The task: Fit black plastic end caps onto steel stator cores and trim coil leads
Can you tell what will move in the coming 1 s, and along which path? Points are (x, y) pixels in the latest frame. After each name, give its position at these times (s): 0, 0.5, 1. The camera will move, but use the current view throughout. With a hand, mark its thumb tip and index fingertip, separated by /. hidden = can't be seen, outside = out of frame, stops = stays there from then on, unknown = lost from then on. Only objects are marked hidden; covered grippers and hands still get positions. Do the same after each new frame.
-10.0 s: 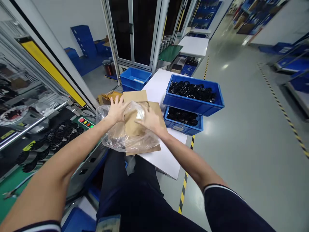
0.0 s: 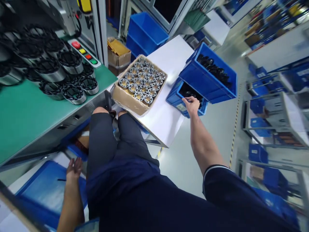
thin dark hand tool: (62, 180) (60, 195) hidden
left hand: (82, 151)/(82, 150) (63, 179)/(62, 177) outside
right hand: (182, 98)/(186, 96) (164, 118)/(167, 116) (157, 124)/(160, 121)

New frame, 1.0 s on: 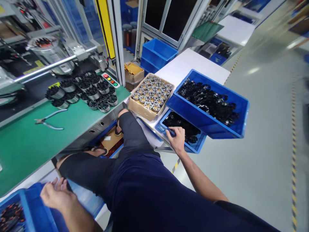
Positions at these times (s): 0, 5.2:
blue-handled cutting pliers: (47, 120) (69, 124)
left hand: (50, 175)/(48, 176) (116, 147)/(115, 136)
right hand: (165, 128)/(168, 125) (74, 129)/(66, 123)

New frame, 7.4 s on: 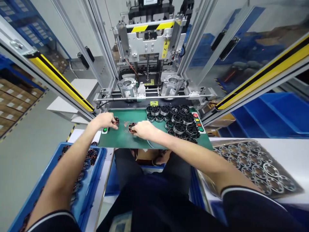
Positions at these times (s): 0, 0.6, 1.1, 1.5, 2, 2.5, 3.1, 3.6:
copper-wound stator: (132, 128) (129, 126) (126, 125) stops
steel stator core with black end caps: hidden hidden (152, 111) (156, 143) (157, 157) (159, 158) (158, 155) (149, 144)
steel stator core with black end caps: hidden (171, 112) (168, 109) (175, 134) (177, 138) (165, 135) (165, 132) (178, 72)
left hand: (118, 120)/(115, 116) (143, 118)/(143, 111) (154, 115)/(149, 116) (159, 153)/(155, 151) (160, 168)/(158, 164) (162, 168)/(158, 164) (161, 163)/(156, 161) (149, 150)/(146, 150)
right hand: (133, 136)/(135, 132) (168, 115)/(167, 110) (167, 116)/(172, 114) (184, 150)/(171, 122) (184, 151)/(170, 128) (162, 129)/(157, 128) (167, 134)/(158, 124) (176, 80)/(177, 67)

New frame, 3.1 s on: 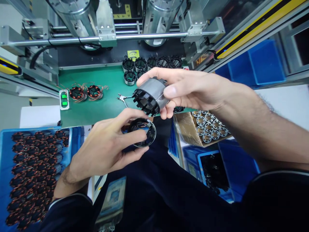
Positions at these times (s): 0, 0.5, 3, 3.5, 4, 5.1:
steel stator core with black end caps: (142, 133) (128, 118) (87, 111) (100, 118) outside outside
steel stator core with black end caps: (151, 97) outside (156, 1) (156, 1) (156, 1) hidden
left hand: (146, 144)/(140, 141) (129, 125)/(125, 125) (70, 107)/(85, 103) (85, 115)/(90, 97) (104, 109)/(106, 115) (104, 110)/(105, 118)
right hand: (157, 102)/(139, 84) outside unknown

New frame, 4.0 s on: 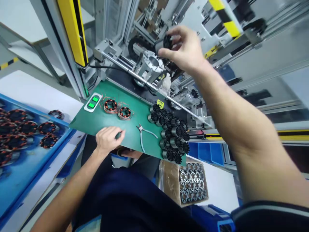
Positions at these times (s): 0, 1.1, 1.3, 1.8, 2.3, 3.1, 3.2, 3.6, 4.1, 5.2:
copper-wound stator: (111, 106) (111, 106) (111, 106) (111, 106) (111, 106) (104, 102) (99, 98) (94, 160) (124, 206) (140, 217)
steel stator core with black end caps: (164, 44) (158, 58) (156, 59) (151, 60) (157, 59) (157, 59) (157, 59) (157, 59) hidden hidden
steel stator core with black end caps: (195, 93) hidden hidden hidden (188, 91) (195, 91) (195, 91) (195, 91) hidden hidden
thin dark hand tool: hidden hidden hidden hidden hidden hidden hidden (185, 149) hidden (146, 212)
left hand: (124, 129)/(119, 135) (123, 130)/(119, 137) (123, 130)/(119, 136) (121, 130)/(119, 134) (118, 130)/(117, 135) (112, 104)/(100, 94) (106, 100)/(95, 93) (102, 152)/(95, 143) (129, 209)/(123, 180) (145, 224)/(138, 197)
right hand: (157, 53)/(163, 36) (148, 5)/(145, 22) (135, 31)/(137, 48) (145, 22)/(140, 38) (189, 71)/(183, 77) (196, 149)/(197, 148) (190, 148)/(192, 147) (183, 146)/(186, 144) (188, 151)/(186, 147) outside

